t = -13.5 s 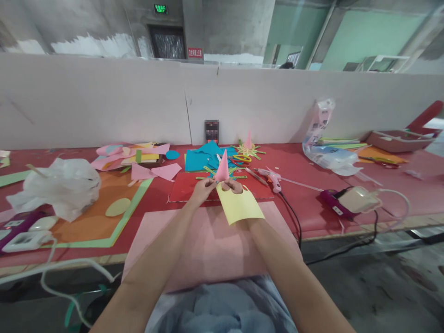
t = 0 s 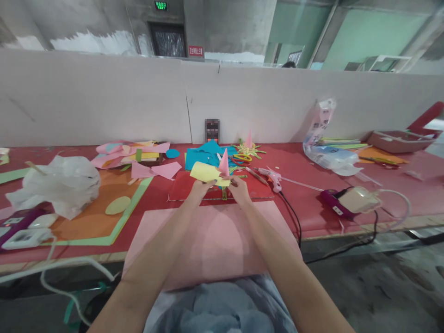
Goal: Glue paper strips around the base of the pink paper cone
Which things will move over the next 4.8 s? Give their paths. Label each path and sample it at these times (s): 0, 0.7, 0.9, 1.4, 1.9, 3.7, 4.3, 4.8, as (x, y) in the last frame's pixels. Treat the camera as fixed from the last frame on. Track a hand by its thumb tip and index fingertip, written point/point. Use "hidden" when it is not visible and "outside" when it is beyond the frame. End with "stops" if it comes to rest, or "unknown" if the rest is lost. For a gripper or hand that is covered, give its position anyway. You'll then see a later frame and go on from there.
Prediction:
yellow paper sheet with cutout: (207, 173) (205, 175) (204, 173) (204, 166) (204, 168) (210, 163) (209, 167) (209, 171)
left hand: (218, 180)/(214, 174) (219, 180)/(214, 172) (219, 178)/(215, 172) (218, 176)/(215, 172) (217, 176)/(212, 172) (217, 178)/(214, 178) (207, 172)/(210, 175) (204, 170)/(206, 175)

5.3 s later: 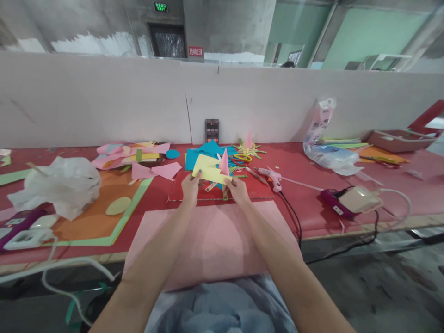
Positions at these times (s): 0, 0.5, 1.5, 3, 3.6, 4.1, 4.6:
yellow paper sheet with cutout: (210, 169) (209, 168) (208, 176) (204, 180) (203, 180) (205, 177) (205, 171)

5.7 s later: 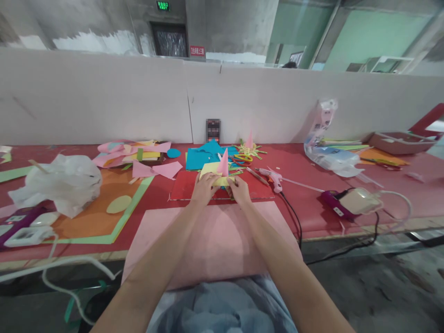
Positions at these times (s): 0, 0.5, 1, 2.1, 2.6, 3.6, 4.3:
left hand: (219, 185)/(222, 176) (217, 183)/(217, 177) (222, 183)/(218, 188) (215, 180)/(216, 183) stops

